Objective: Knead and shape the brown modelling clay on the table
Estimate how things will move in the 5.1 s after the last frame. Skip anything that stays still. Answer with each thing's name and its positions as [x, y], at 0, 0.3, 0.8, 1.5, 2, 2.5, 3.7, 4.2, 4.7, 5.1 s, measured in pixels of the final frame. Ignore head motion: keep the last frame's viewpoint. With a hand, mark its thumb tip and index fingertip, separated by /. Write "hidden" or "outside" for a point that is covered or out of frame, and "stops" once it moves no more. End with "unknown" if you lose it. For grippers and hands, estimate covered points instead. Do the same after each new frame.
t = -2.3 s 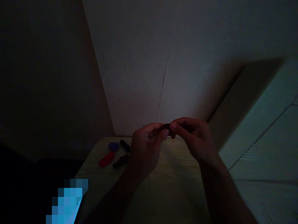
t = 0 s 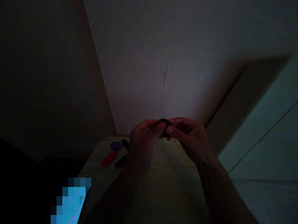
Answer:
brown modelling clay lump: [165, 126] [168, 128] [165, 122] [167, 125] [167, 126] [167, 126] [170, 122] [165, 119] [157, 117] [162, 122]
left hand: [166, 122]/[164, 124] [165, 121]/[170, 128] [166, 126]/[166, 123] [160, 120]/[159, 117] [163, 124]/[160, 115] [165, 125]/[162, 123] [171, 126]/[164, 122] [165, 123]/[161, 122] [163, 121]/[161, 117] [162, 123]/[168, 119]
right hand: [165, 130]/[166, 124] [172, 122]/[168, 129] [164, 131]/[166, 119] [163, 133]/[160, 125] [165, 133]/[157, 125] [166, 132]/[167, 126] [174, 117]/[172, 118] [168, 126]/[168, 120] [164, 136]/[159, 119] [168, 125]/[168, 113]

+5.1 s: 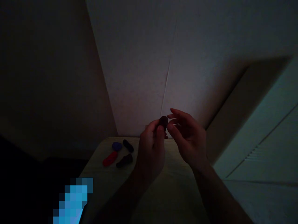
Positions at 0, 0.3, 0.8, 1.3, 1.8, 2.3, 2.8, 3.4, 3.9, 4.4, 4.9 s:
brown modelling clay lump: [163, 123] [168, 126] [168, 127] [166, 124] [166, 123] [165, 124] [169, 128] [168, 123] [171, 126] stops
left hand: [163, 124]/[169, 120] [165, 127]/[173, 126] [166, 122]/[169, 128] [168, 123]/[161, 112] [167, 124]/[166, 121] [166, 122]/[163, 123] [169, 127]/[159, 117] [168, 125]/[165, 122] [164, 122]/[164, 126] [167, 123]/[167, 122] [174, 132]/[168, 117]
right hand: [169, 126]/[168, 114] [168, 129]/[167, 121] [172, 119]/[171, 124] [167, 126]/[163, 122] [164, 127]/[166, 123] [166, 128]/[165, 119] [173, 124]/[172, 120] [163, 133]/[164, 118] [167, 133]/[166, 128] [165, 136]/[169, 124] [174, 123]/[170, 121]

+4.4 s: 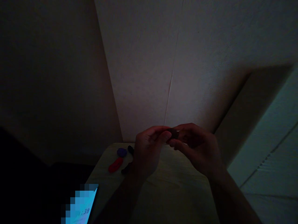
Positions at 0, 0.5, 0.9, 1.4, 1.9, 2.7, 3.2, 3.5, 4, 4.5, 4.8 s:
left hand: [172, 130]/[172, 129] [179, 139]/[173, 124] [174, 134]/[173, 130] [172, 133]/[171, 125] [166, 129]/[167, 128] [169, 132]/[174, 131] [168, 129]/[170, 135] [171, 130]/[170, 122] [173, 131]/[171, 132] [174, 133]/[169, 128] [170, 133]/[167, 131]
right hand: [170, 143]/[173, 130] [179, 130]/[174, 128] [175, 134]/[175, 134] [173, 136]/[173, 129] [171, 138]/[168, 132] [168, 143]/[167, 129] [169, 140]/[170, 131] [171, 140]/[170, 127] [171, 142]/[166, 126] [172, 137]/[173, 129] [171, 138]/[168, 130]

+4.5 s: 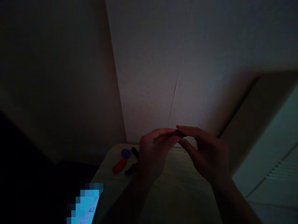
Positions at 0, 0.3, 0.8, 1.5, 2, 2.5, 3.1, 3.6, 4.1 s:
brown modelling clay lump: [179, 134] [177, 135] [175, 137] [175, 133] [175, 133] [175, 134] [176, 135] [172, 133] [184, 142]
left hand: [180, 136]/[175, 131] [176, 136]/[173, 134] [176, 135]/[169, 132] [177, 133]/[171, 131] [177, 135]/[174, 134] [175, 133]/[172, 134] [174, 134]/[173, 131] [181, 135]/[174, 130] [187, 142]/[192, 140]
right hand: [178, 140]/[179, 132] [177, 141]/[175, 133] [176, 141]/[174, 135] [178, 134]/[179, 130] [178, 137]/[175, 134] [174, 142]/[174, 132] [176, 141]/[178, 138] [178, 141]/[173, 132] [194, 135]/[183, 122]

